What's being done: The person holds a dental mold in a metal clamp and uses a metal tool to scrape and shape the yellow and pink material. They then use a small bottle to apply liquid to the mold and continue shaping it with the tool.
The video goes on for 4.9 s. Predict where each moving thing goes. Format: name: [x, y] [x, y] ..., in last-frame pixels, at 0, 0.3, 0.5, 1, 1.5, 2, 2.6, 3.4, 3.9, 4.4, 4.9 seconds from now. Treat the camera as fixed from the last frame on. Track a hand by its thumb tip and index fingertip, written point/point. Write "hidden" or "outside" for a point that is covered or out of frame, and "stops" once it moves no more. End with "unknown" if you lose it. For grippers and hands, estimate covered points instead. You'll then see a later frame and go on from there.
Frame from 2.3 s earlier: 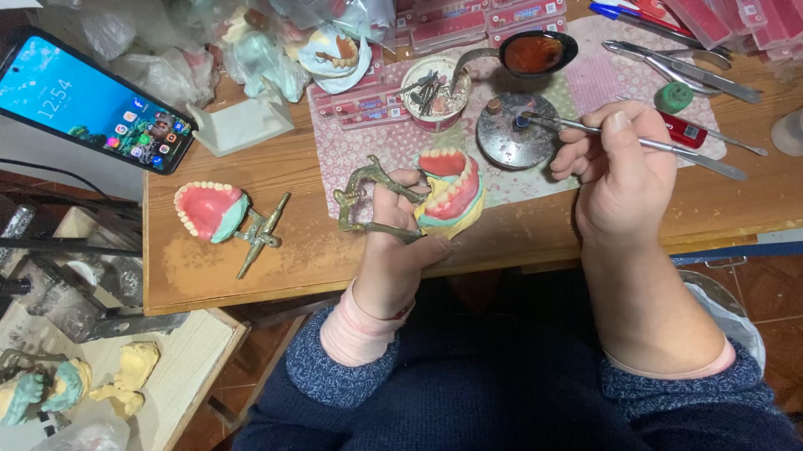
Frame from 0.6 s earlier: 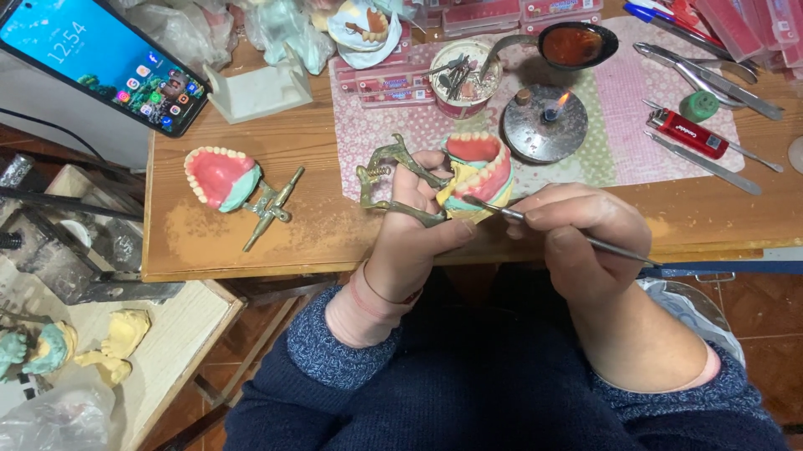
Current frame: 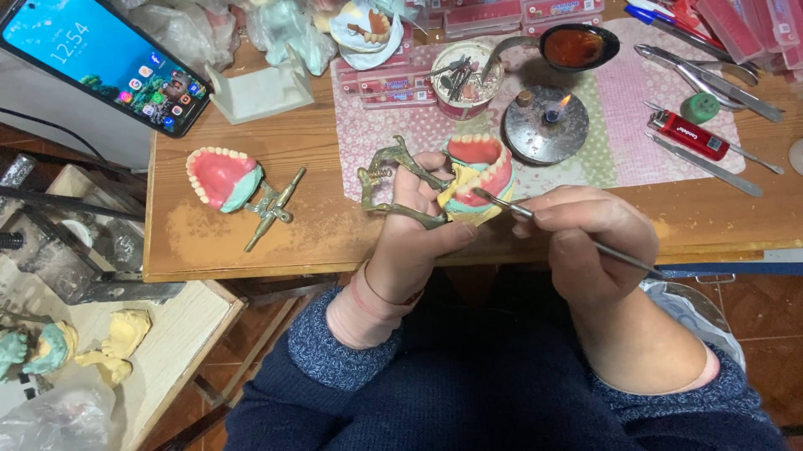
lower denture mold on brass clamp: [450, 180] [448, 181] [448, 180] [447, 180] [447, 182] [447, 182] [445, 182] [440, 177] [449, 182] [463, 196] [473, 190]
metal wax knife with pointed handle: [568, 233] [570, 233] [573, 233] [580, 229] [558, 238] [570, 238] [578, 235] [731, 99] [648, 152] [647, 159] [647, 159]
long double-ended metal carver: [719, 139] [719, 139] [719, 139] [719, 139] [719, 139] [719, 139] [719, 139] [719, 139] [719, 139] [719, 139] outside
left hand: [473, 233]/[449, 158] [472, 231]/[448, 155] [473, 228]/[449, 159] [468, 227]/[452, 158] [469, 226]/[450, 159] [466, 224]/[448, 160] [462, 224]/[448, 156] [445, 214]/[446, 143] [466, 221]/[451, 149] [489, 242]/[457, 187] [485, 227]/[391, 113]
right hand: [566, 224]/[545, 220] [567, 225]/[547, 221] [569, 224]/[549, 220] [576, 220]/[556, 218] [545, 228]/[531, 225] [552, 225]/[542, 223] [559, 225]/[545, 220] [704, 93]/[686, 92] [629, 152]/[628, 139] [763, 134]/[766, 131] [738, 144]/[745, 128]

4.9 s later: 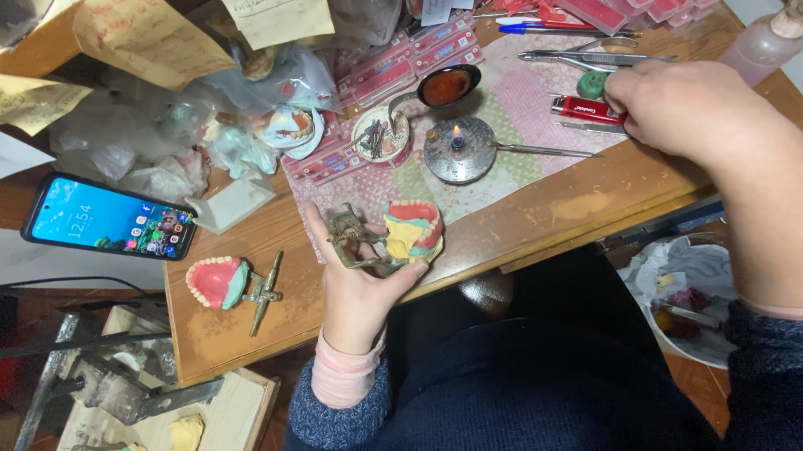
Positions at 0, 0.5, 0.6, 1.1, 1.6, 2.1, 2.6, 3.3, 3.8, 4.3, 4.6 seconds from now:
lower denture mold on brass clamp: [394, 237] [388, 234] [386, 238] [378, 245] [376, 245] [375, 246] [376, 245] [377, 244] [377, 248] stops
long double-ended metal carver: [621, 100] [650, 129] [634, 155] [572, 186] [502, 236] [503, 246] [496, 253] [503, 242] [502, 262] [480, 297] [469, 300]
left hand: [421, 263]/[300, 202] [410, 257]/[337, 218] [400, 262]/[336, 220] [379, 275]/[334, 224] [375, 272]/[333, 223] [377, 273]/[331, 222] [377, 273]/[330, 225] [380, 270]/[333, 223] [375, 277]/[325, 231] [384, 283]/[324, 244] [386, 282]/[324, 243]
right hand: [632, 112]/[632, 97] [616, 126]/[611, 119] [582, 154]/[568, 143] [505, 197]/[507, 194] [437, 240]/[444, 231] [434, 242]/[446, 231] [431, 243]/[441, 236] [433, 242]/[445, 235] [430, 245]/[450, 240] [418, 267]/[427, 265] [411, 271]/[419, 264]

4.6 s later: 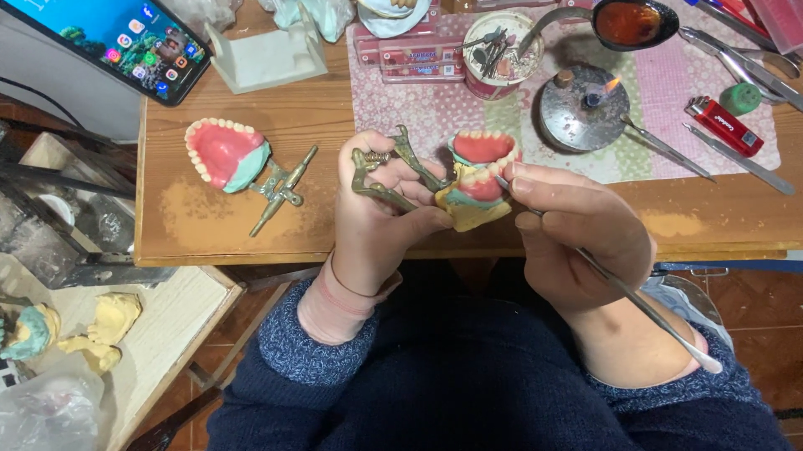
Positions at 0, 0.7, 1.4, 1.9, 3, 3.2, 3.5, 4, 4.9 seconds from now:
long double-ended metal carver: [607, 273] [567, 272] [550, 274] [579, 264] [592, 260] [594, 260] [595, 260] [583, 268] [567, 269]
right hand: [524, 215]/[549, 210] [506, 215]/[537, 223] [493, 222]/[520, 231] [515, 212]/[545, 221] [520, 206]/[549, 214] [517, 207]/[546, 209] [519, 205]/[544, 208] [506, 207]/[536, 213] [499, 215]/[534, 226]

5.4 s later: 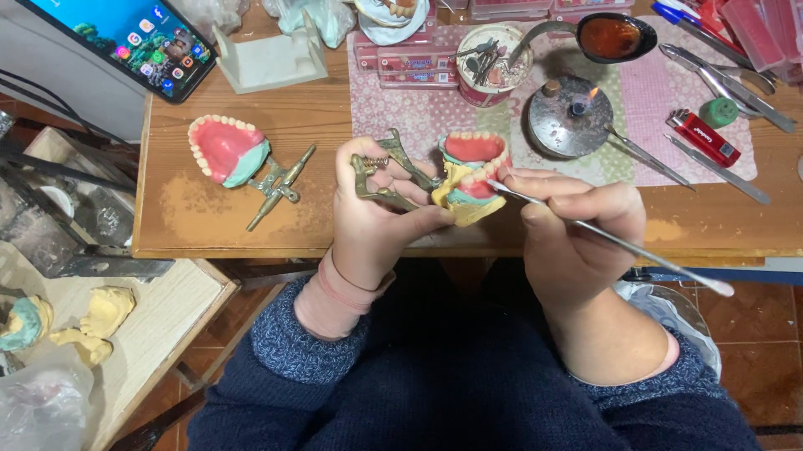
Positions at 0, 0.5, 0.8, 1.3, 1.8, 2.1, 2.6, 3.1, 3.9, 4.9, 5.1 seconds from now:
lower denture mold on brass clamp: [444, 178] [444, 176] [445, 176] [446, 175] [445, 173] [444, 170] [439, 166] [430, 162] [422, 163] [404, 192] [404, 195]
long double-ended metal carver: [609, 237] [592, 252] [598, 244] outside outside outside outside [757, 88] [666, 196] [581, 296] [581, 306]
left hand: [446, 217]/[386, 157] [448, 214]/[386, 156] [449, 216]/[387, 159] [447, 212]/[389, 150] [446, 209]/[387, 149] [442, 207]/[385, 147] [440, 200]/[381, 143] [442, 209]/[347, 109] [393, 172]/[381, 114] [366, 134]/[408, 114] [366, 134]/[412, 115]
right hand: [527, 206]/[561, 205] [510, 203]/[544, 209] [510, 201]/[543, 207] [747, 6]/[798, 20] outside outside outside [686, 78]/[721, 82] [585, 188]/[616, 179] [485, 263]/[529, 261] [482, 273]/[523, 270]

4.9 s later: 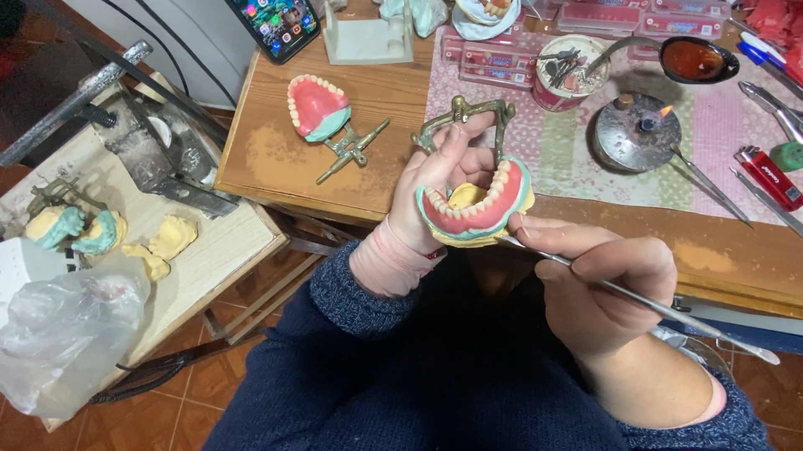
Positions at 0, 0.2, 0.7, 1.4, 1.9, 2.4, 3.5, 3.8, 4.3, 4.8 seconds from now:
lower denture mold on brass clamp: [472, 185] [472, 188] [459, 211] [457, 214] [458, 210] [455, 209] [460, 203] stops
long double-ended metal carver: [637, 299] [638, 308] [605, 364] [681, 299] [667, 259] [664, 265] [663, 252] [662, 252] [631, 271] [612, 268]
left hand: [452, 125]/[488, 117] [453, 125]/[492, 118] [451, 137]/[510, 123] [439, 142]/[500, 118] [442, 137]/[505, 120] [435, 137]/[486, 125] [436, 135]/[491, 125] [441, 132]/[496, 121] [437, 135]/[483, 120] [436, 133]/[483, 121]
right hand: [546, 256]/[590, 260] [542, 264]/[585, 266] [500, 328]/[542, 326] [554, 250]/[603, 256] [542, 233]/[583, 237] [539, 233]/[579, 235] [543, 224]/[585, 231] [541, 226]/[583, 229] [530, 231]/[576, 236] [527, 236]/[573, 237]

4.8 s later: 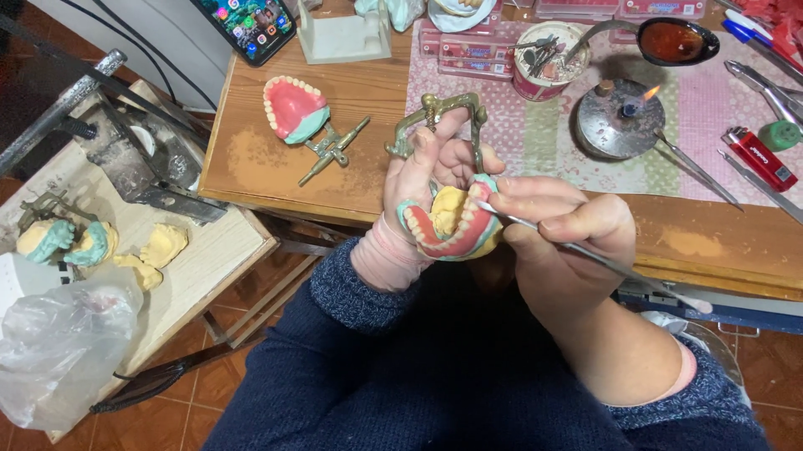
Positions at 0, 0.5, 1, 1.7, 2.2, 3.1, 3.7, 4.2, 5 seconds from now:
lower denture mold on brass clamp: [447, 194] [441, 195] [443, 193] [442, 190] [443, 190] [440, 190] [464, 167] [473, 163] [546, 149]
long double-ended metal carver: [595, 257] [583, 271] [580, 266] [569, 264] [575, 255] [787, 6] outside outside [730, 155]
left hand: [417, 127]/[465, 112] [413, 129]/[461, 114] [414, 128]/[462, 112] [411, 128]/[457, 111] [413, 127]/[458, 111] [379, 133]/[442, 117] [405, 124]/[471, 89] [424, 128]/[481, 82] [433, 269]/[616, 55]
right hand: [509, 228]/[555, 227] [500, 227]/[547, 232] [501, 228]/[547, 232] [494, 228]/[539, 230] [499, 226]/[546, 226] [763, 18]/[776, 13] outside/[762, 8] outside/[776, 8] [729, 171]/[752, 175]

